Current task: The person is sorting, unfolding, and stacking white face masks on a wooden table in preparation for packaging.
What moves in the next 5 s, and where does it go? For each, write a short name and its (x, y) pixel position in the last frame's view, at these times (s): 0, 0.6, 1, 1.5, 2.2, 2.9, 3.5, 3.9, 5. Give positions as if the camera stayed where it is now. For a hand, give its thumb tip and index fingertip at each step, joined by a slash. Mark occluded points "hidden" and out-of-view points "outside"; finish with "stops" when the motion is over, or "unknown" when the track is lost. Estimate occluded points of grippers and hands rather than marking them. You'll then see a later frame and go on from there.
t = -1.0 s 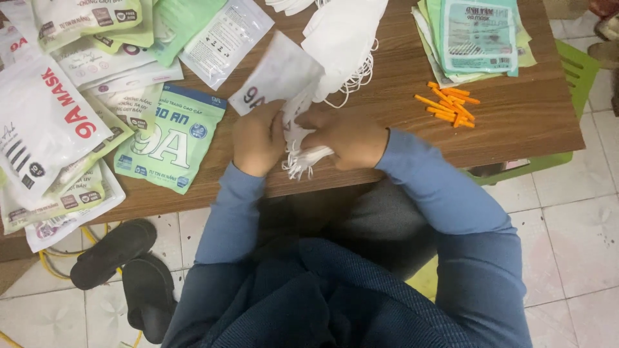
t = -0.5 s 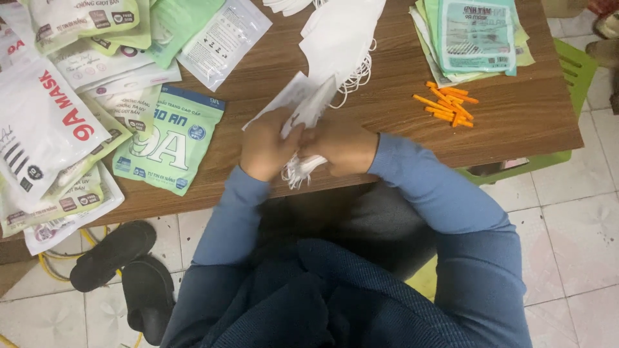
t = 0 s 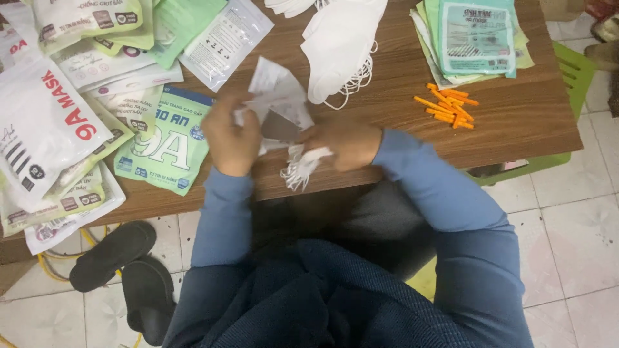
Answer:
white pouch with purple 9A MASK lettering: (276, 102) (252, 97) (266, 104) (295, 103) (293, 144) (147, 111) outside (47, 105) (150, 122)
bunch of folded white masks: (306, 155) (316, 88) (312, 107) (311, 101) (296, 130) (142, 97) hidden hidden hidden
left hand: (243, 110)/(252, 95) (261, 108)/(258, 90) (298, 115)/(296, 99) (344, 145)/(353, 126) (266, 147)/(262, 130) (130, 142)/(132, 136) (24, 168)/(36, 164) (81, 124)/(95, 104) (275, 67)/(278, 64)
right hand: (320, 155)/(299, 157) (335, 85)/(331, 81) (310, 107)/(307, 98) (313, 109)/(310, 98) (303, 110)/(296, 98) (319, 103)/(311, 94) (314, 110)/(306, 100) (315, 112)/(305, 104) (341, 60)/(347, 36)

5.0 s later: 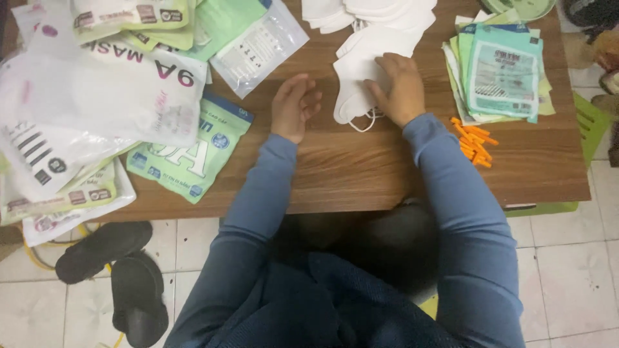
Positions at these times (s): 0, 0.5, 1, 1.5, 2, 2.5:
white face mask: (363, 82) (352, 93) (341, 111) (337, 170) (344, 182) (348, 168)
green and white mask pouch: hidden hidden (262, 78) (283, 84) (249, 120) (244, 118)
white face mask: hidden hidden (366, 59) (373, 71) (373, 71) (381, 98)
left hand: (304, 79)/(305, 76) (310, 84)/(308, 79) (317, 90)/(322, 91) (349, 140)/(348, 147) (353, 160)/(351, 156) (356, 139)/(355, 141)
right hand: (368, 80)/(376, 58) (368, 73)/(372, 69) (375, 55)/(373, 53) (309, 94)/(322, 63) (273, 90)/(273, 66) (372, 102)/(394, 87)

